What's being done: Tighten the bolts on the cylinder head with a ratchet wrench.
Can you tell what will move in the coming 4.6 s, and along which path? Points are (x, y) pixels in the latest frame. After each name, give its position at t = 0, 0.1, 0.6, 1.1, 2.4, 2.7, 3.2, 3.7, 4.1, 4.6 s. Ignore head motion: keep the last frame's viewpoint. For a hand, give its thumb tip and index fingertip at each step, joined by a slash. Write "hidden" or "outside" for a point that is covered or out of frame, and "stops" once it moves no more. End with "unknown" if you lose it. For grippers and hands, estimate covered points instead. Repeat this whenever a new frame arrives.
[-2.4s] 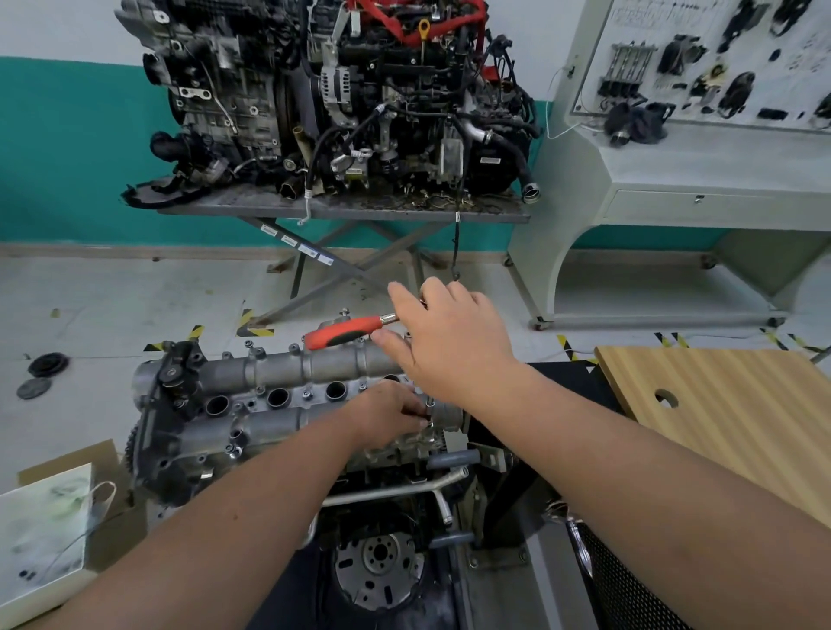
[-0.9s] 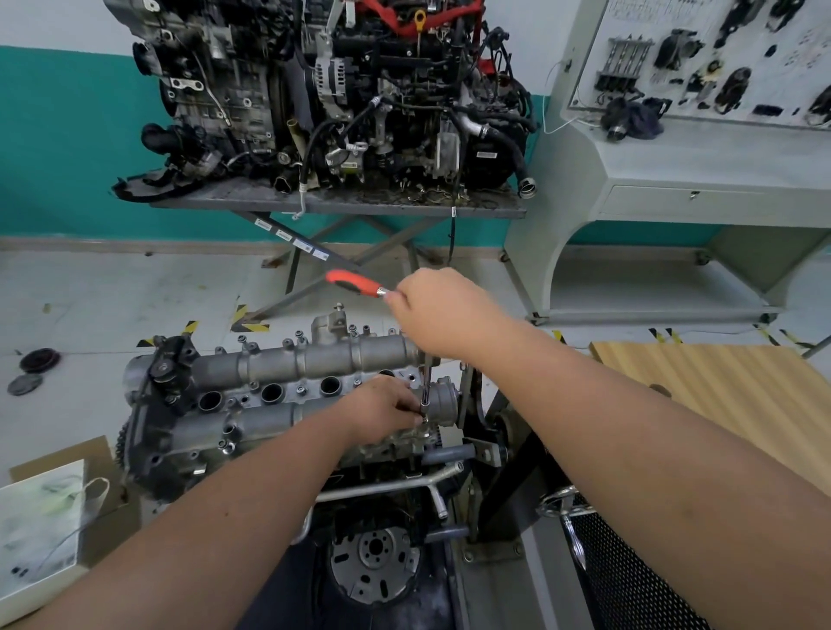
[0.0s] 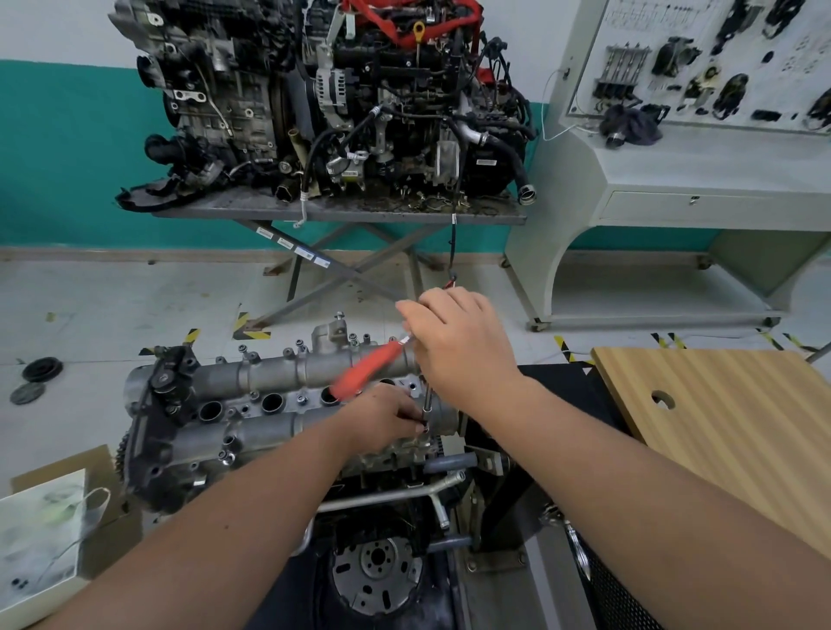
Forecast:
red-handled ratchet wrench with extension: (397, 344) (384, 322) (456, 289) (431, 357) (400, 343) (387, 322) (494, 325) (371, 334) (424, 288) (443, 366)
right hand: (416, 322)/(407, 300) (394, 326)/(404, 291) (428, 299)/(429, 293) (410, 315)/(401, 298) (423, 332)/(404, 303) (391, 318)/(401, 290) (432, 298)/(438, 305) (403, 326)/(407, 300) (410, 300)/(408, 308) (416, 315)/(409, 289)

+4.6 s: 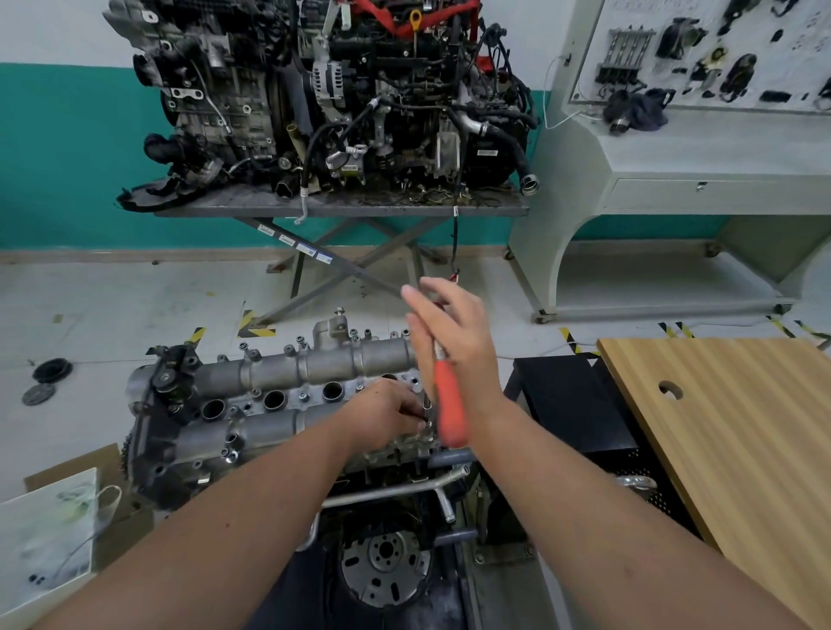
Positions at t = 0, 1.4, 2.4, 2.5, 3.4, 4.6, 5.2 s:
red-handled ratchet wrench with extension: (443, 361) (400, 359) (450, 372) (448, 371) (480, 299) (396, 295) (386, 308)
right hand: (414, 310)/(406, 283) (387, 320)/(402, 320) (420, 323)/(413, 308) (422, 323)/(414, 307) (448, 307)/(445, 313) (405, 298)/(399, 304) (417, 325)/(375, 330)

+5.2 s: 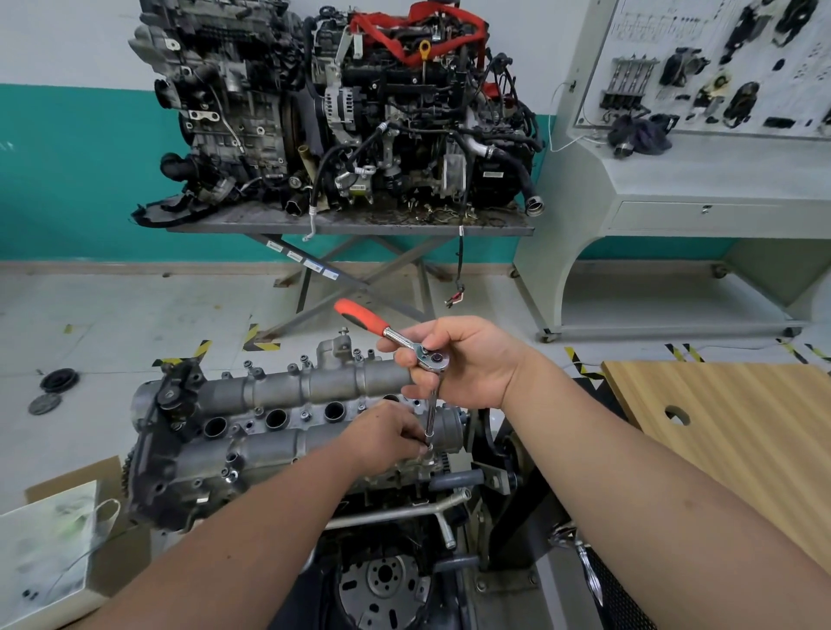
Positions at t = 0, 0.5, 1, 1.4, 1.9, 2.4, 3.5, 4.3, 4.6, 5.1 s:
red-handled ratchet wrench with extension: (388, 333) (470, 319) (489, 337) (476, 328) (434, 391) (393, 319) (388, 368) (492, 342) (495, 352) (393, 384)
left hand: (425, 446)/(423, 447) (425, 448)/(424, 448) (425, 450)/(423, 450) (425, 449)/(421, 450) (425, 444)/(423, 440) (420, 449)/(418, 450) (429, 447)/(424, 444) (430, 452)/(426, 449) (429, 452)/(425, 453) (420, 444)/(421, 424)
right hand: (418, 350)/(377, 354) (429, 339)/(458, 324) (455, 339)/(424, 340) (438, 347)/(433, 351) (419, 366)/(405, 342) (408, 323)/(413, 352) (392, 366)/(393, 323) (443, 325)/(433, 323) (444, 327)/(444, 301) (412, 364)/(399, 336)

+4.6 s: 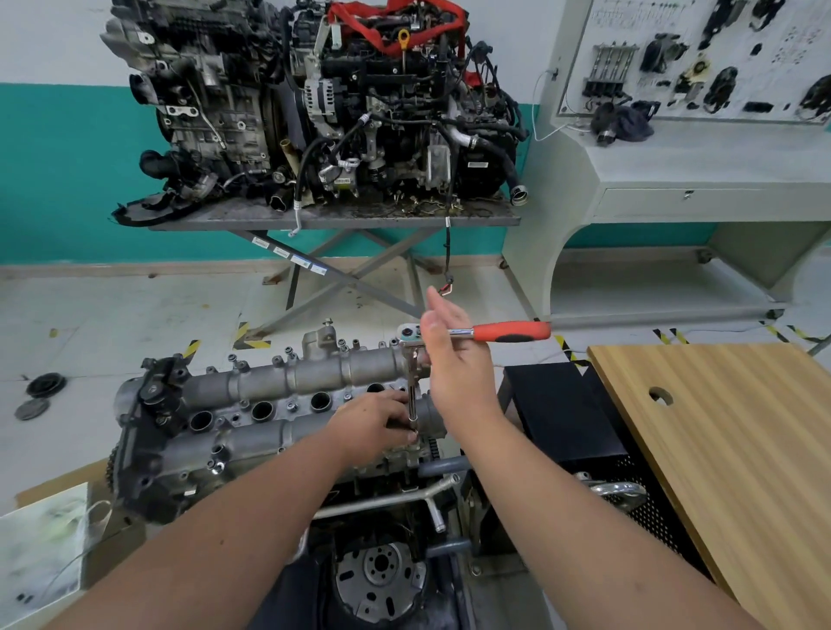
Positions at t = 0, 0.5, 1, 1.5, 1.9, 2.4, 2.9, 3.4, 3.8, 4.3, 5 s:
red-handled ratchet wrench with extension: (471, 334) (373, 370) (372, 306) (437, 372) (357, 328) (479, 332) (354, 340) (483, 325) (421, 381) (356, 335) (447, 357)
left hand: (414, 438)/(410, 439) (406, 430)/(407, 411) (400, 440)/(410, 417) (397, 442)/(414, 428) (397, 446)/(413, 425) (400, 448)/(412, 430) (401, 445)/(411, 433) (400, 442)/(411, 427) (393, 442)/(400, 437) (402, 434)/(414, 426) (398, 436)/(413, 427)
right hand: (421, 311)/(421, 286) (392, 350)/(378, 322) (373, 322)/(370, 331) (395, 327)/(386, 293) (378, 316)/(397, 327) (425, 301)/(425, 291) (362, 328)/(380, 320) (423, 308)/(435, 313) (391, 330)/(381, 316) (368, 322)/(392, 334) (406, 319)/(389, 293)

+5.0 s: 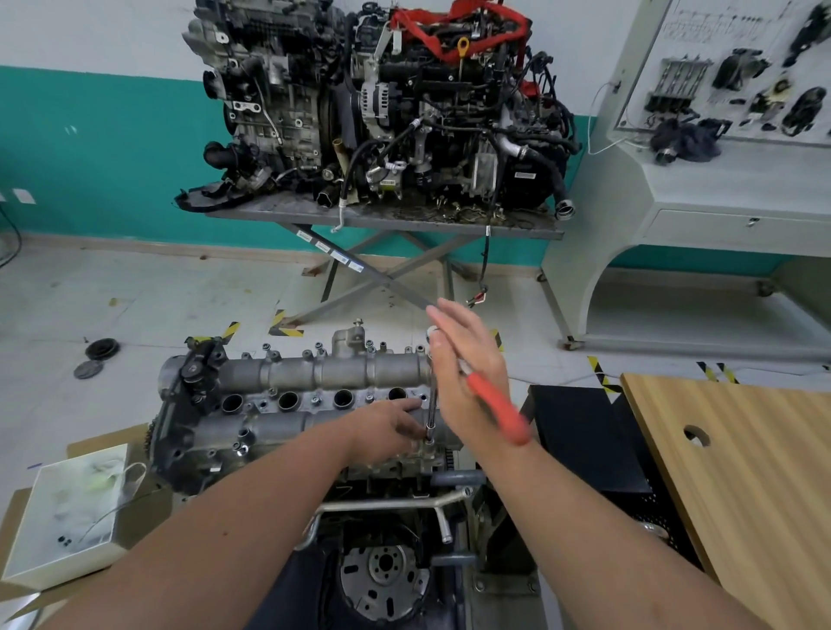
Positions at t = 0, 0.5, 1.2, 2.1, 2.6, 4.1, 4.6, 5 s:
red-handled ratchet wrench with extension: (470, 374) (380, 353) (500, 336) (378, 344) (480, 314) (384, 335) (494, 335) (432, 383)
left hand: (414, 443)/(430, 436) (416, 445)/(425, 435) (419, 443)/(432, 438) (418, 462)/(426, 437) (426, 451)/(428, 429) (424, 447)/(425, 439) (418, 449)/(428, 435) (422, 442)/(431, 424)
right hand: (433, 332)/(419, 305) (387, 348)/(412, 337) (445, 308)/(445, 310) (383, 331)/(413, 336) (435, 313)/(440, 311) (414, 341)/(428, 349) (448, 304)/(444, 313) (415, 339)/(411, 332)

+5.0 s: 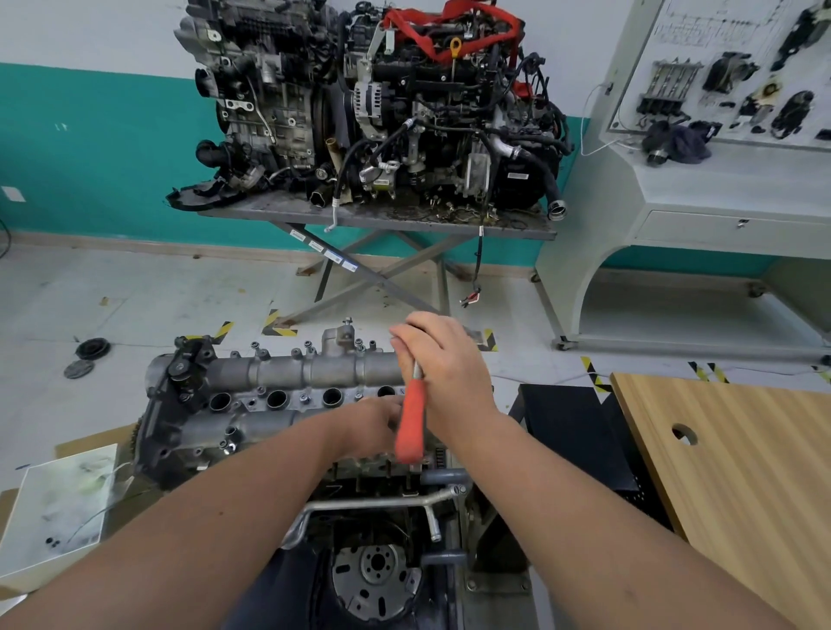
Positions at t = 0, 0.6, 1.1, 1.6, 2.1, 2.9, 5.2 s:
red-handled ratchet wrench with extension: (417, 381) (369, 325) (450, 310) (477, 362) (435, 381) (475, 335) (396, 311)
left hand: (410, 440)/(419, 422) (412, 447)/(411, 439) (412, 412)/(422, 402) (474, 379)/(483, 349) (471, 355)/(470, 357) (469, 339)/(450, 345) (428, 318)/(433, 330)
right hand: (400, 336)/(397, 330) (386, 318)/(400, 335) (410, 324)/(409, 324) unknown

